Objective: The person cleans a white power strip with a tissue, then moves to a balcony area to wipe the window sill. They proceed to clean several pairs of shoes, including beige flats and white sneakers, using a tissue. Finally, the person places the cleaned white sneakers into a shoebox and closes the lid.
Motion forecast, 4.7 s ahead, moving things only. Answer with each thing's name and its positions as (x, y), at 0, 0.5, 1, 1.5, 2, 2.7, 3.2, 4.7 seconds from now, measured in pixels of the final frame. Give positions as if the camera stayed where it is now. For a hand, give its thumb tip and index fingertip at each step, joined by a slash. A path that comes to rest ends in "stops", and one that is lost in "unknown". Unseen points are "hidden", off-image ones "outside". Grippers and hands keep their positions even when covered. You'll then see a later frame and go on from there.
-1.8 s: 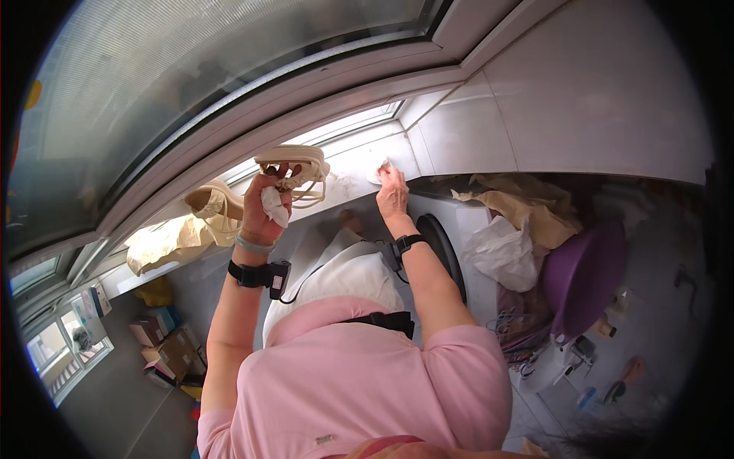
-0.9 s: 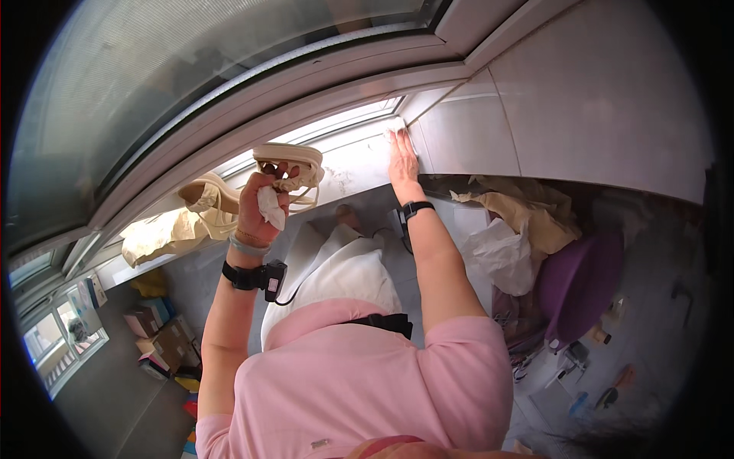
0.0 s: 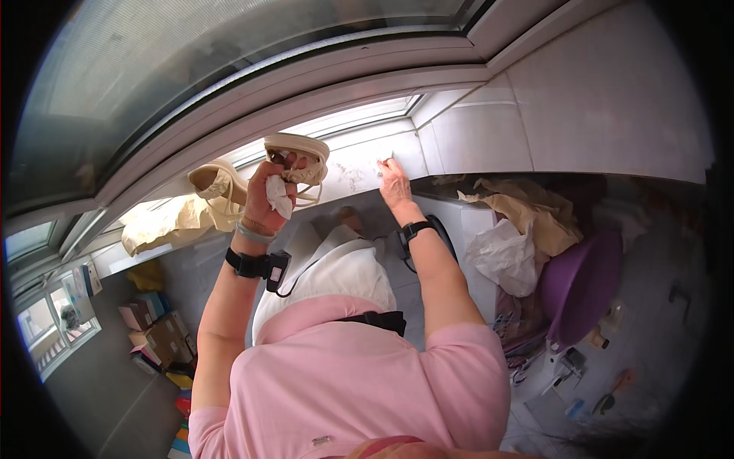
crumpled white tissue: (279, 196) (278, 199) (290, 190) (292, 191) (292, 190) (287, 190) (285, 190) (281, 193)
soiled white wiping tissue: (384, 161) (387, 145) (387, 149) (390, 152) (387, 148) (377, 173) (420, 165) (370, 159)
right hand: (386, 168)/(381, 162) (384, 153)/(380, 147) (388, 153)/(384, 151) (391, 154)/(387, 152) (385, 149)/(383, 149) (383, 171)/(380, 168) (418, 187)/(418, 168) (372, 173)/(368, 157)

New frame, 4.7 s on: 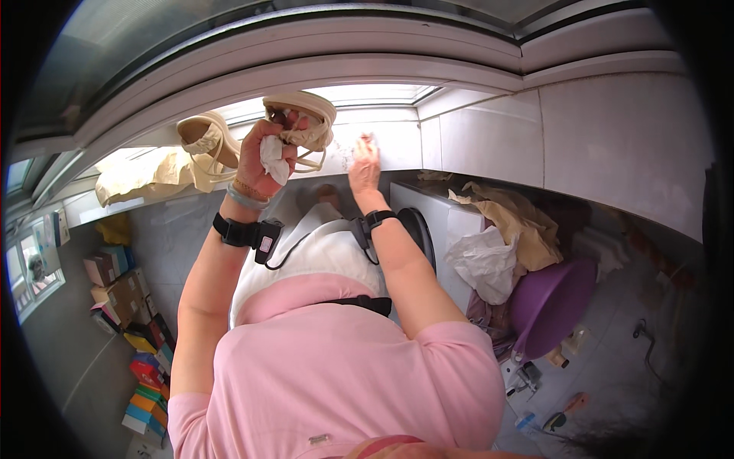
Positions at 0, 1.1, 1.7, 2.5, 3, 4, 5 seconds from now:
beige strappy sandal: (303, 122) (351, 115) (425, 119) (419, 126) stops
crumpled white tissue: (274, 160) (321, 146) (405, 145) (350, 153) (218, 212) (134, 279) (93, 220)
soiled white wiping tissue: (365, 141) (336, 161) (331, 142) (332, 146) stops
left hand: (278, 126)/(288, 113) (331, 113)/(337, 107) (421, 115)/(425, 110) (370, 120)/(373, 123) (198, 183)/(207, 185) (119, 266)/(121, 258) (83, 200)/(87, 200)
right hand: (364, 156)/(363, 139) (333, 163)/(334, 142) (331, 175)/(336, 177) (345, 164)/(347, 157) (272, 178)/(270, 177) (171, 194)/(172, 184) (164, 171)/(175, 162)

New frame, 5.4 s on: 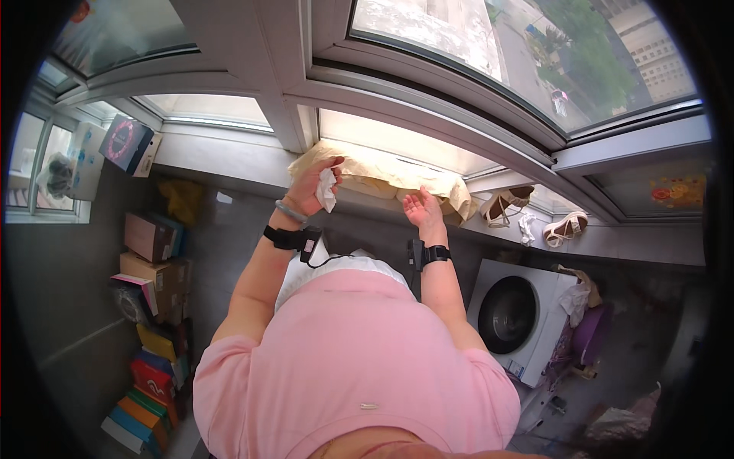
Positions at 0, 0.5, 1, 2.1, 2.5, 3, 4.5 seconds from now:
crumpled white tissue: (326, 189) (364, 192) (340, 196) (367, 221) (410, 243) (432, 252) (488, 337)
beige paper sheet: (384, 171) (386, 167) (397, 165) (423, 209) (440, 254) (442, 267) (511, 356)
left hand: (334, 158)/(344, 160) (372, 160)/(380, 162) (344, 164)/(352, 159) (402, 207)/(408, 193) (439, 250)/(437, 249) (451, 266)/(449, 261) (501, 356)/(505, 337)
right hand: (424, 186)/(419, 191) (432, 177)/(425, 182) (456, 165)/(451, 165) (482, 233)/(470, 207) (477, 270)/(466, 253) (457, 284)/(466, 274) (504, 361)/(507, 354)

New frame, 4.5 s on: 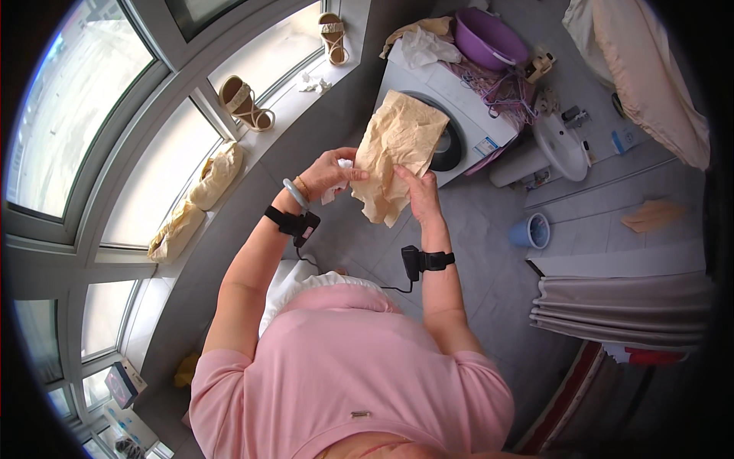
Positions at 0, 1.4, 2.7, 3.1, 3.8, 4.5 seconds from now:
crumpled white tissue: (337, 181) (375, 64) (348, 83) (281, 146) (197, 253) hidden
beige paper sheet: (396, 155) (430, 69) (433, 31) stops
left hand: (369, 172)/(364, 156) (395, 48)/(390, 46) (351, 66)/(350, 73) (265, 123)/(271, 130) (172, 235)/(184, 235) (217, 175)/(206, 168)
right hand: (398, 167)/(397, 158) (440, 68)/(438, 68) (443, 37)/(444, 32) (349, 69)/(352, 76) (238, 176)/(229, 165) (238, 185)/(236, 183)

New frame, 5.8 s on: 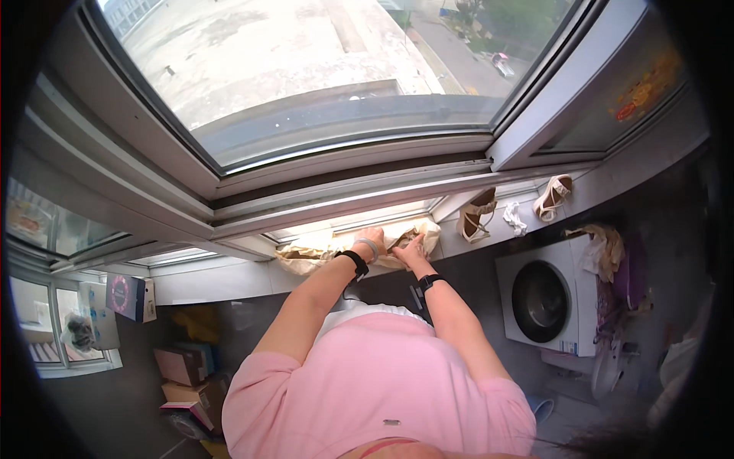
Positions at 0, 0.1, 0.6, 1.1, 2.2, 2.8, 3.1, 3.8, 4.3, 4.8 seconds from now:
crumpled white tissue: hidden hidden hidden hidden (457, 285) (445, 291) (436, 275) (390, 260) (356, 248) (316, 271)
beige paper wrapping: (403, 244) (401, 240) (398, 241) (411, 246) (500, 294) (487, 322) (484, 297) (485, 296) (397, 257) (358, 264)
white sneaker: (403, 244) (401, 240) (400, 244) (413, 254) (528, 294) (536, 326) (535, 320) (511, 337) (467, 300) (410, 258)
left hand: (385, 251)/(377, 236) (383, 245)/(376, 236) (381, 246)/(379, 245) (397, 259)/(393, 254) (481, 276)/(478, 276) (462, 298)/(459, 299) (458, 276)/(453, 275) (465, 260)/(473, 251) (372, 242)/(378, 234) (329, 254)/(332, 247)
right hand: (389, 247)/(424, 230) (386, 249)/(424, 229) (398, 251)/(424, 231) (420, 260)/(433, 246) (505, 314)/(528, 308) (539, 333)/(539, 325) (532, 329)/(528, 323) (549, 337)/(534, 319) (482, 308)/(488, 281) (418, 263)/(427, 245)

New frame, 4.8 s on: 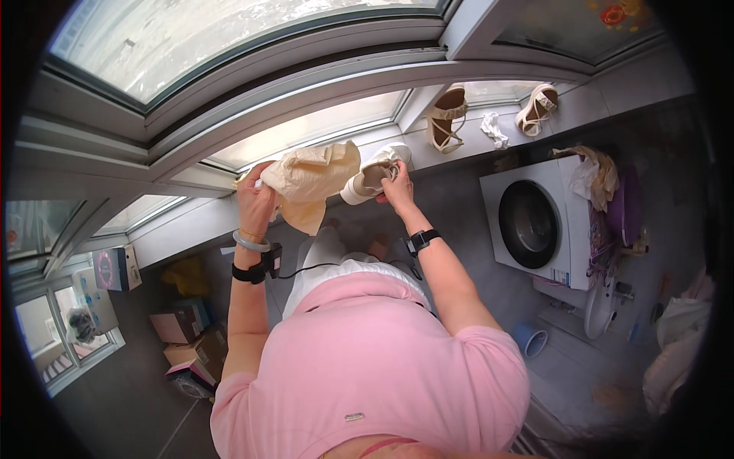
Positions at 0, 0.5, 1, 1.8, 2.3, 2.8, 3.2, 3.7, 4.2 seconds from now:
crumpled white tissue: (265, 193) (314, 173) (391, 189) (491, 215) (534, 210) (546, 231) (557, 231) (572, 214) hidden
beige paper wrapping: (310, 180) (368, 174) (458, 179) (518, 239) (524, 241) (543, 258) (545, 254) (574, 238) (584, 211)
white sneaker: (377, 173) hidden hidden (372, 153) stops
left hand: (276, 173)/(280, 165) (331, 150)/(338, 143) (447, 148)/(461, 151) (524, 226)/(513, 223) (543, 228)/(545, 212) (550, 245)/(561, 244) (556, 238)/(564, 235) (580, 232)/(578, 228) (589, 205)/(589, 199)
right hand: (386, 179)/(396, 159) (385, 182)/(381, 168) (464, 231)/(464, 196) (534, 244)/(552, 226) (539, 257)/(550, 243) (555, 269)/(564, 253) (556, 264)/(558, 260) (590, 246)/(589, 244) (590, 218)/(590, 215)

